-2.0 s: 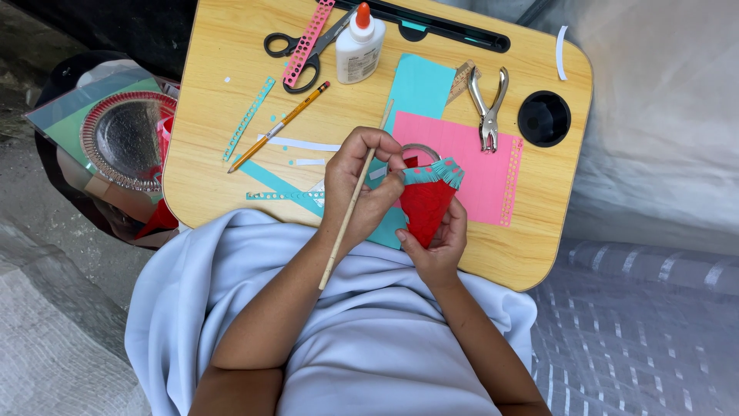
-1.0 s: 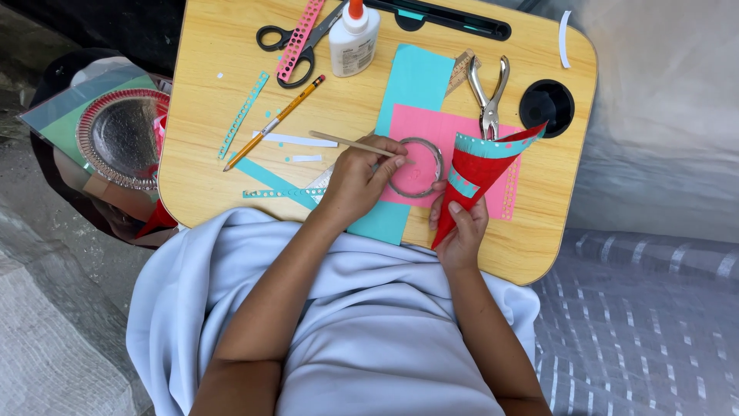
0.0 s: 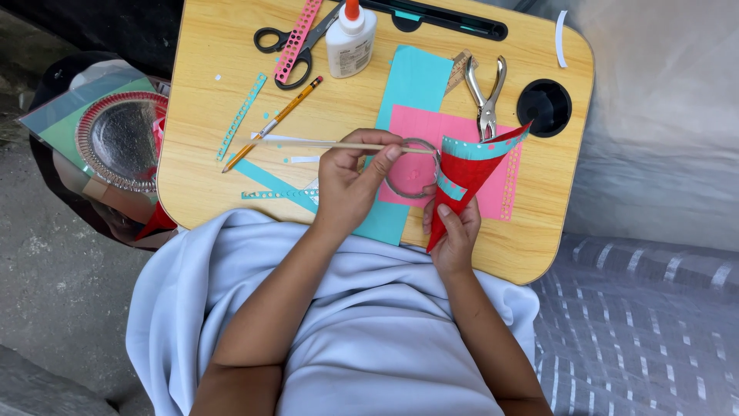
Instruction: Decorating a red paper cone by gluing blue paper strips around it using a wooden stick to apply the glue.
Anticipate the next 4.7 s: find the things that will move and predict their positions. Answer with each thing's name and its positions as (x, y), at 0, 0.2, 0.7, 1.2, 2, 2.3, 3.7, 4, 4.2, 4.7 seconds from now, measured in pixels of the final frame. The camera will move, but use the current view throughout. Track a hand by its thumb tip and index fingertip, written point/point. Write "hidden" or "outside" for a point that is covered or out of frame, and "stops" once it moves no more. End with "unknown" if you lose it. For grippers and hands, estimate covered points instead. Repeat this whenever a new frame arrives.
red paper cone with blue strips: (465, 176) (455, 178) (453, 180) (453, 181) (454, 182) (454, 182) (451, 179) (450, 175) (458, 173) (487, 169)
wooden stick: (346, 146) (341, 182) (363, 203) (367, 208) (367, 208) (367, 208) (358, 198) (328, 173) (327, 159) (391, 155)
left hand: (399, 150)/(404, 145) (415, 164)/(418, 153) (428, 174)/(433, 160) (429, 175)/(433, 164) (429, 176)/(432, 165) (428, 176)/(432, 165) (425, 172)/(425, 160) (399, 154)/(404, 146) (392, 144)/(396, 140) (414, 163)/(410, 160)
right hand: (441, 204)/(446, 188) (430, 209)/(435, 193) (425, 209)/(432, 195) (424, 209)/(432, 196) (423, 209)/(433, 198) (424, 209)/(434, 198) (423, 211)/(430, 197) (433, 210)/(430, 190) (441, 209)/(436, 189) (461, 202)/(459, 181)

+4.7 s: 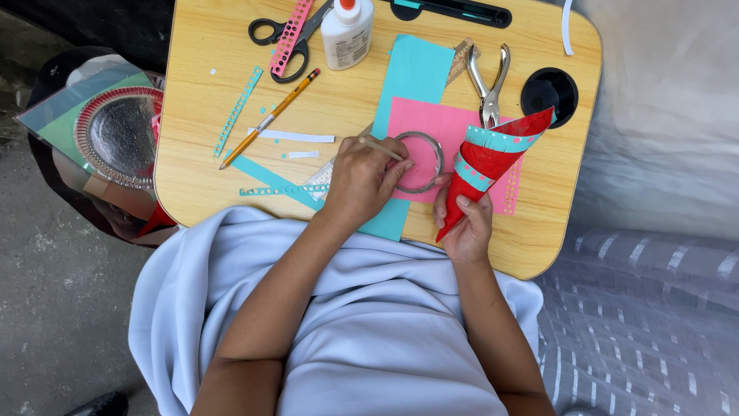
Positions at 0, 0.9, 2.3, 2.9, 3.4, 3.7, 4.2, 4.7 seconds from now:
red paper cone with blue strips: (485, 164) (465, 171) (454, 177) stops
wooden stick: (386, 151) (337, 182) (366, 220) (370, 223) (363, 221) (361, 217) (370, 225) (368, 225)
left hand: (410, 159)/(406, 156) (415, 165)/(412, 159) (435, 180)/(429, 173) (434, 182)/(429, 175) (432, 180)/(426, 173) (431, 180)/(426, 172) (434, 180)/(430, 175) (432, 184)/(434, 176)
right hand: (459, 199)/(457, 177) (457, 201)/(437, 183) (435, 210)/(430, 193) (434, 211)/(431, 194) (439, 211)/(432, 193) (437, 210)/(430, 189) stops

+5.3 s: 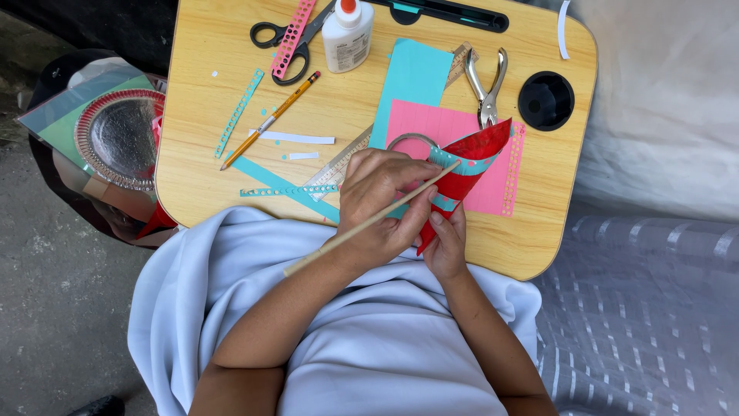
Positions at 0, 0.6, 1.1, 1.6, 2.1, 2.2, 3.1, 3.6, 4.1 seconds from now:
red paper cone with blue strips: (456, 178) (451, 179) (443, 180) (430, 174) (438, 183) (439, 186) (433, 191) (419, 192) (415, 189)
wooden stick: (372, 218) (342, 175) (359, 153) (387, 170) (391, 174) (391, 174) (423, 310) (410, 312) (412, 307)
left hand: (436, 182)/(437, 170) (418, 172)/(409, 166) (421, 187)/(411, 182) (433, 217)/(428, 206) (431, 227)/(425, 217) (431, 226)/(425, 216) (454, 242)/(446, 250) (437, 239)/(428, 253) (432, 231)/(425, 251)
right hand: (436, 212)/(437, 192) (438, 214)/(431, 188) (435, 218)/(417, 192) (433, 230)/(441, 182) (476, 208)/(479, 159) (477, 204)/(467, 159) (448, 212)/(455, 149) (434, 213)/(435, 151) (431, 206)/(433, 147)

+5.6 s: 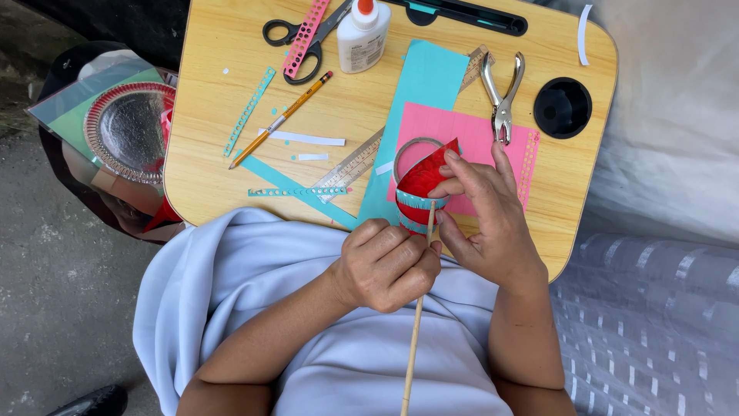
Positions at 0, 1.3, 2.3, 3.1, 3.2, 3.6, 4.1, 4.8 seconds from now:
wooden stick: (418, 312) (408, 310) (381, 228) (382, 228) (383, 228) (370, 220) (348, 209) (338, 216)
left hand: (442, 238)/(435, 259) (439, 240)/(429, 257) (423, 202)/(422, 181) (422, 211)/(424, 186) (420, 212)/(424, 187) (414, 209)/(420, 180) (412, 198)/(416, 158) (402, 194)/(401, 153)
right hand: (439, 205)/(447, 150) (440, 198)/(453, 147) (443, 199)/(453, 143) (443, 202)/(452, 145) (442, 204)/(452, 145) (454, 203)/(465, 132) (462, 197)/(490, 93) (439, 191)/(470, 85)

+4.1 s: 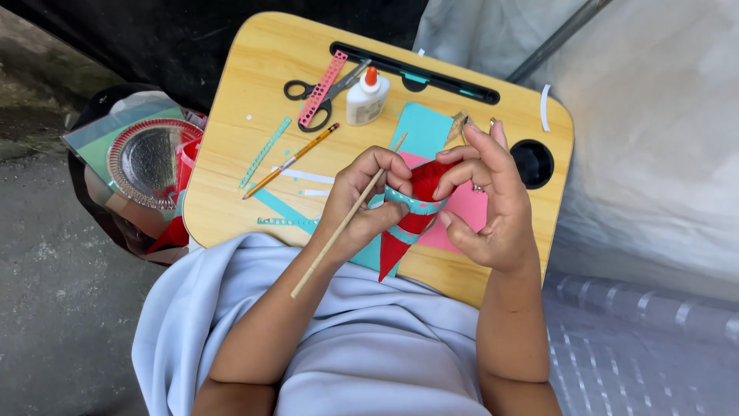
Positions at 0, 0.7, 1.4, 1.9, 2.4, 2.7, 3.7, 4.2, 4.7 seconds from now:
red paper cone with blue strips: (413, 210) (403, 204) (400, 200) (402, 201) (402, 185) (452, 180) (504, 163) (492, 155) (491, 154)
wooden stick: (350, 215) (343, 218) (341, 213) (329, 207) (337, 200) (334, 216) (373, 178) (383, 183) (381, 183)
left hand: (403, 209)/(407, 176) (395, 202)/(396, 169) (394, 199)/(393, 166) (390, 199)/(388, 165) (392, 186)/(389, 152) (377, 178)/(391, 141) (406, 184)/(407, 181) (414, 189)/(411, 186) (413, 188)/(411, 185)
right hand: (443, 206)/(463, 126) (424, 198)/(448, 118) (424, 192)/(445, 114) (425, 209)/(484, 111) (381, 249)/(394, 190) (412, 217)/(415, 199) (484, 188)/(478, 173) (465, 182)/(469, 169) (465, 182)/(470, 170)

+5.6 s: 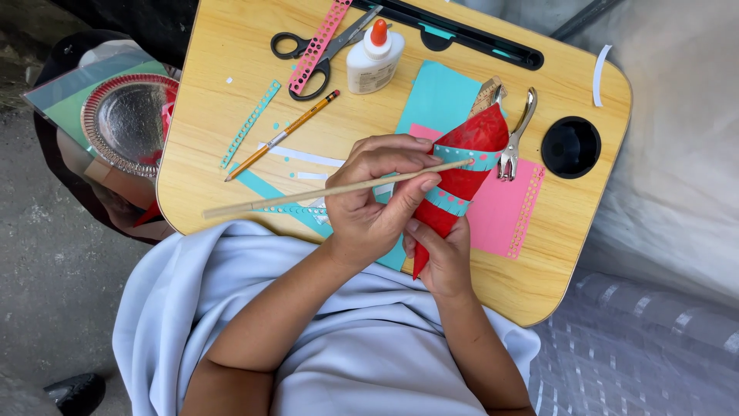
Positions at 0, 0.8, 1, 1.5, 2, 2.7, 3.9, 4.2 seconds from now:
red paper cone with blue strips: (457, 179) (452, 179) (453, 180) (454, 181) (535, 166) (523, 163) (480, 175) (479, 176)
wooden stick: (339, 190) (341, 205) (338, 205) (335, 205) (370, 165) (384, 168) (385, 212) (384, 213)
left hand: (439, 174)/(422, 168) (434, 176)/(422, 171) (432, 178)/(420, 173) (432, 179)/(417, 175) (421, 180)/(415, 179) (425, 180)/(422, 179) (470, 168)/(460, 166) (467, 167)/(459, 166)
right hand: (412, 223)/(424, 201) (404, 226)/(422, 204) (404, 226)/(421, 204) (405, 226)/(423, 204) (478, 190)/(495, 183) (470, 188)/(488, 183) (427, 218)/(447, 203) (425, 217)/(446, 201)

